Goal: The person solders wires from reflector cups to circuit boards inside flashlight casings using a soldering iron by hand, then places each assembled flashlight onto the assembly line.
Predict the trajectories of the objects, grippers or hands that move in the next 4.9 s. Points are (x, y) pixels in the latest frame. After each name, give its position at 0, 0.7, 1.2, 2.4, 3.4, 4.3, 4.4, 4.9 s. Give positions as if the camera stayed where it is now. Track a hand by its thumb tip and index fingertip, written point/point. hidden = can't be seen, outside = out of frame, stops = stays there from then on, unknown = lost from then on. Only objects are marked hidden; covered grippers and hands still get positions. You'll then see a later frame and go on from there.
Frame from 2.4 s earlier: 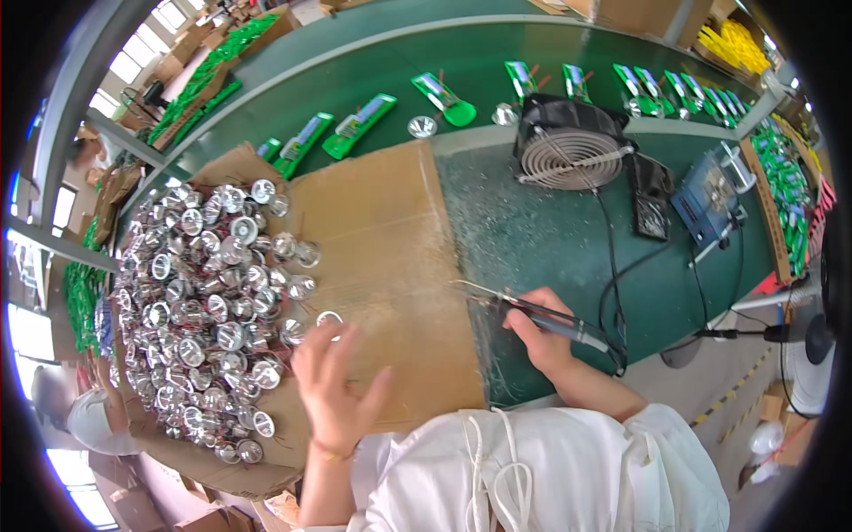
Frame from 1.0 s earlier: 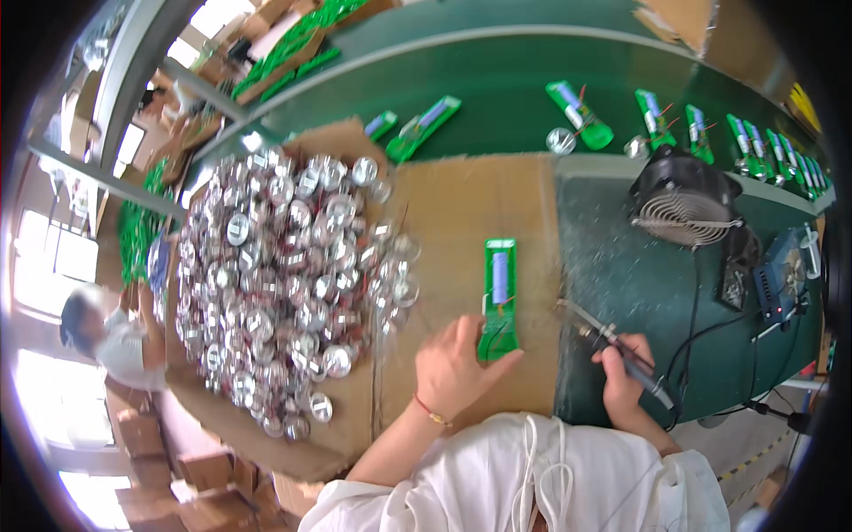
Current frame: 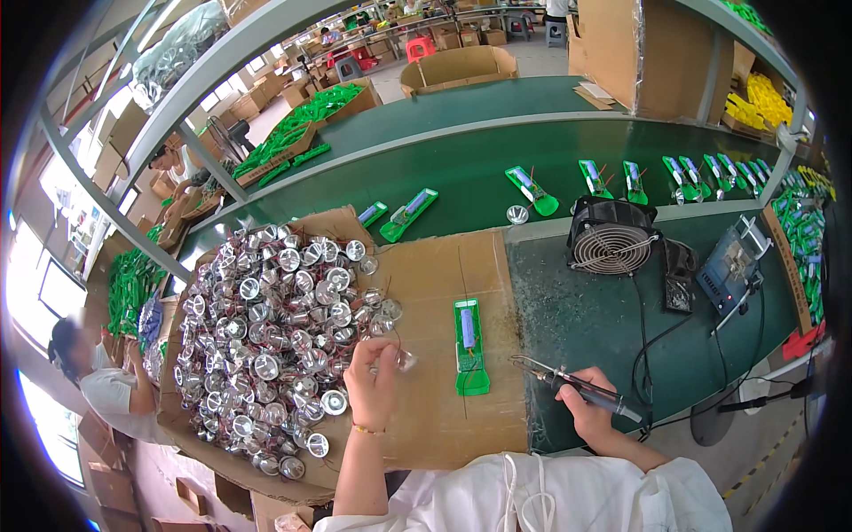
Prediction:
soldering iron: (586, 390) (574, 402) (556, 391) (559, 390) (555, 385) (589, 369) stops
green flashlight casing with battery: (469, 346) (469, 346) (469, 346) (469, 346) (469, 346) (484, 301) (492, 249) (509, 199)
green flashlight casing with battery: (409, 214) (409, 214) (409, 214) (409, 214) (409, 214) (409, 214) (409, 214) (454, 200)
silver reflector cup with wires: (405, 360) (455, 402) (456, 399) (457, 394) (457, 395) (488, 360) (485, 301) (496, 223)
left hand: (391, 349)/(391, 348) (460, 384)/(456, 388) (462, 382)/(459, 386) (466, 384)/(464, 386) (469, 379)/(465, 386) (468, 340)/(466, 344) (475, 277)/(472, 283) (439, 237)/(440, 213)
right hand: (563, 389)/(569, 384) (546, 403)/(553, 393) (530, 391)/(538, 384) (538, 388)/(546, 381) (530, 383)/(539, 379) (566, 364)/(573, 362) (564, 364)/(571, 362) (560, 367)/(567, 363)

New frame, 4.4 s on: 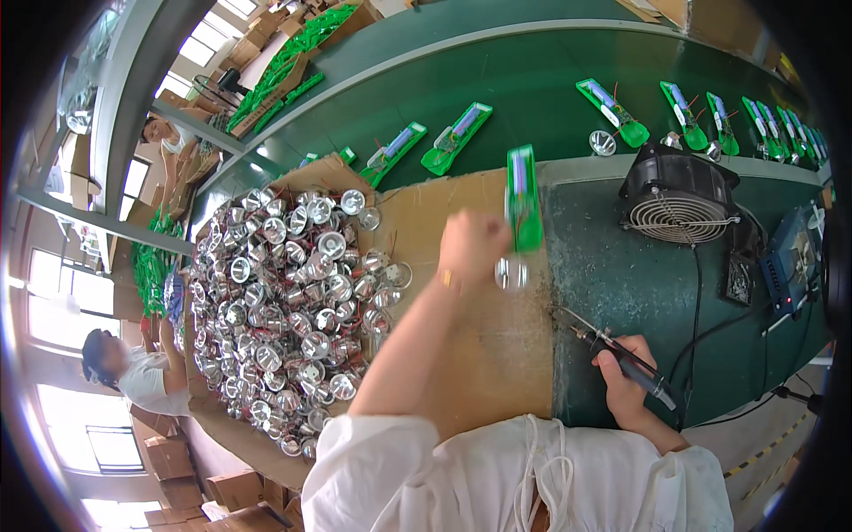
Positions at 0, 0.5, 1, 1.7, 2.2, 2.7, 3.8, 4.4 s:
soldering iron: (628, 363) (623, 363) (630, 362) (629, 359) (637, 360) (631, 365) (598, 419) (606, 417)
green flashlight casing with battery: (522, 198) (547, 134) stops
green flashlight casing with battery: (457, 138) (467, 133) (470, 136) (492, 202) (501, 339) (507, 356) stops
silver reflector cup with wires: (511, 274) (534, 176) stops
left hand: (502, 228)/(498, 233) (457, 172)/(456, 142) (469, 176)/(461, 154) (510, 179)/(475, 160) (509, 300)/(486, 269) (414, 319)/(410, 312) (497, 392)/(488, 374) (498, 400)/(493, 381)
right hand: (602, 353)/(611, 349) (597, 354)/(606, 348) (601, 347)/(610, 344) (602, 346)/(610, 344) (610, 346)/(615, 341) (611, 352)/(616, 345) (571, 423)/(587, 409) (576, 414)/(587, 403)

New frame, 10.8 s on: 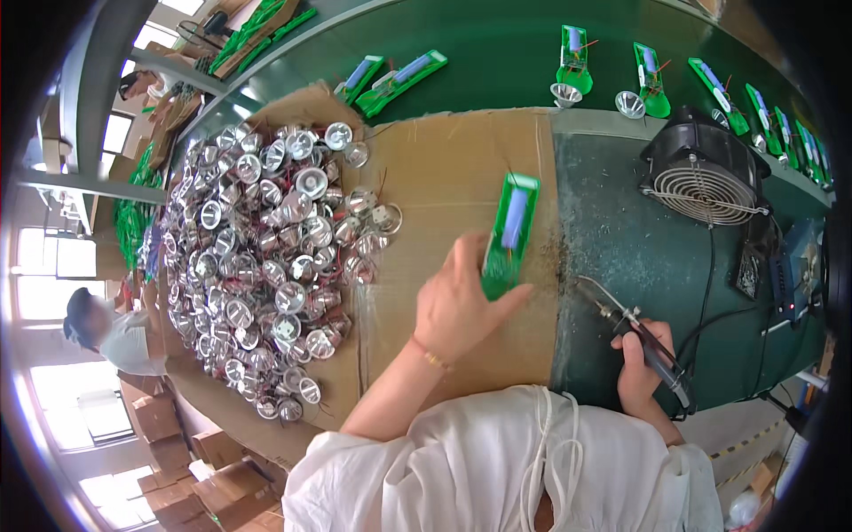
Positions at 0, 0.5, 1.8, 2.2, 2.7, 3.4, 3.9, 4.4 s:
soldering iron: (648, 348) (643, 367) (602, 367) (598, 368) (598, 360) (642, 359) (639, 345) (647, 345)
green flashlight casing with battery: (510, 235) (570, 73) stops
green flashlight casing with battery: (401, 82) (401, 82) (401, 82) (401, 82) (401, 82) (401, 82) (463, 59) (478, 182)
silver reflector cup with wires: hidden hidden (470, 361) (472, 363) (470, 361) (470, 359) (519, 97) (519, 97)
left hand: (512, 273)/(473, 232) (400, 186)/(388, 183) (483, 312)/(479, 310) (488, 309)/(479, 310) (486, 307)/(478, 312) (475, 310)/(468, 314) (470, 71)/(450, 57) (486, 242)/(461, 209)
right hand: (628, 337)/(635, 332) (628, 347)/(631, 342) (573, 355)/(586, 349) (570, 355)/(582, 346) (568, 341)/(577, 338) (619, 336)/(627, 329) (613, 328)/(623, 326) (621, 323)/(628, 324)

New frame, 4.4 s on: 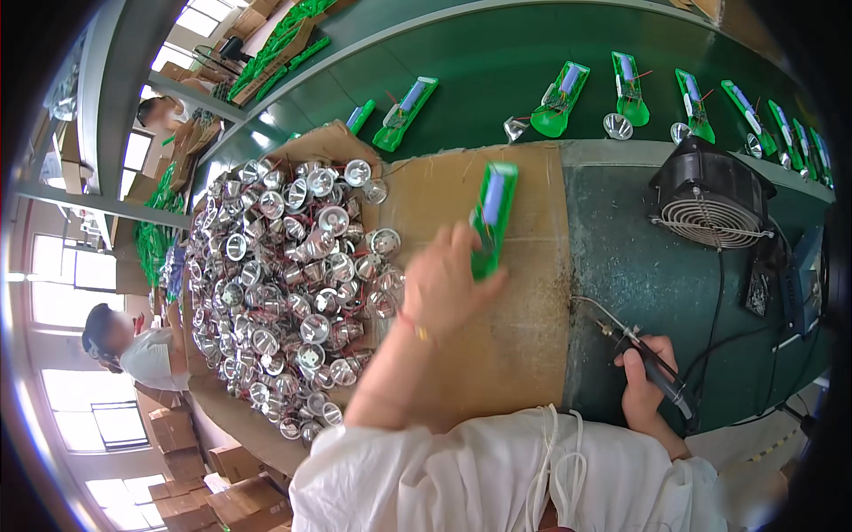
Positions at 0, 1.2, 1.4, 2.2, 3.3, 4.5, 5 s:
soldering iron: (655, 371) (606, 407) (603, 397) (606, 390) (616, 394) (644, 371) (642, 374)
green flashlight casing with battery: (491, 219) (538, 110) stops
green flashlight casing with battery: (405, 113) (405, 113) (405, 113) (405, 113) (405, 113) (490, 224) (506, 292)
silver reflector cup with wires: hidden (481, 390) (484, 388) (486, 386) hidden (509, 138) (509, 138)
left hand: (500, 276)/(476, 245) (489, 355)/(487, 355) (494, 350)/(490, 351) (495, 346)/(491, 350) (504, 347)/(497, 350) (498, 271)/(457, 255) (439, 244)/(433, 221)
right hand: (629, 351)/(637, 350) (572, 394)/(585, 382) (569, 384)/(581, 376) (579, 378)/(587, 372) (590, 379)/(598, 372) (617, 354)/(623, 351) (616, 355)/(621, 352)

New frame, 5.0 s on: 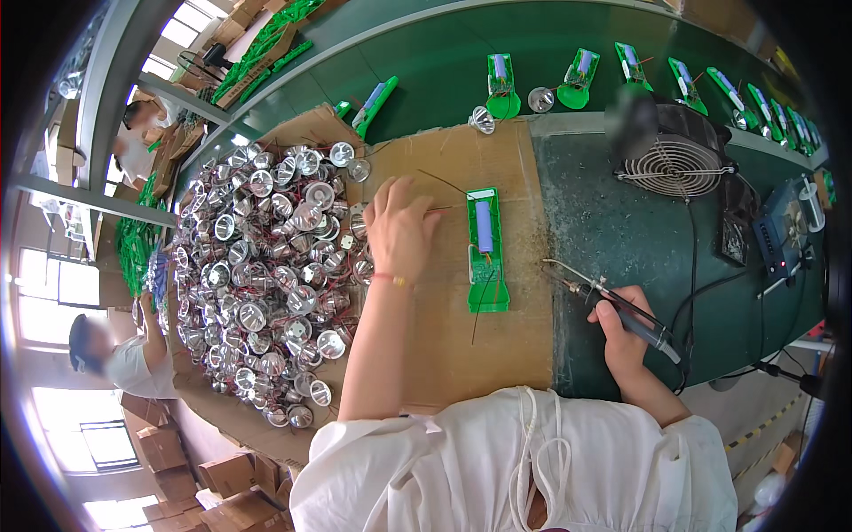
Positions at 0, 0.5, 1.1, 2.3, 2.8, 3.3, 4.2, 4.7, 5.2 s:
soldering iron: (630, 321) (592, 326) (586, 317) (587, 320) (585, 319) (597, 322) (591, 328) (626, 326) (639, 317)
green flashlight casing with battery: (486, 249) (486, 249) (486, 249) (486, 249) (486, 249) (486, 249) (486, 249) (487, 249) (491, 214)
silver reflector cup with wires: hidden (460, 326) hidden hidden hidden (466, 326) hidden hidden (478, 293)
left hand: (420, 213)/(414, 191) (467, 290)/(464, 295) (477, 287)/(470, 292) (477, 285)/(470, 292) (477, 285)/(469, 292) (474, 286)/(469, 290) (484, 289)/(479, 289) (483, 289)/(477, 291) (476, 250)/(467, 258)
right hand: (601, 303)/(606, 302) (558, 319)/(568, 307) (552, 310)/(562, 302) (556, 309)/(567, 303) (556, 309)/(564, 301) (571, 312)/(579, 304) (560, 316)/(571, 311) (601, 314)/(608, 307) (614, 302)/(620, 299)

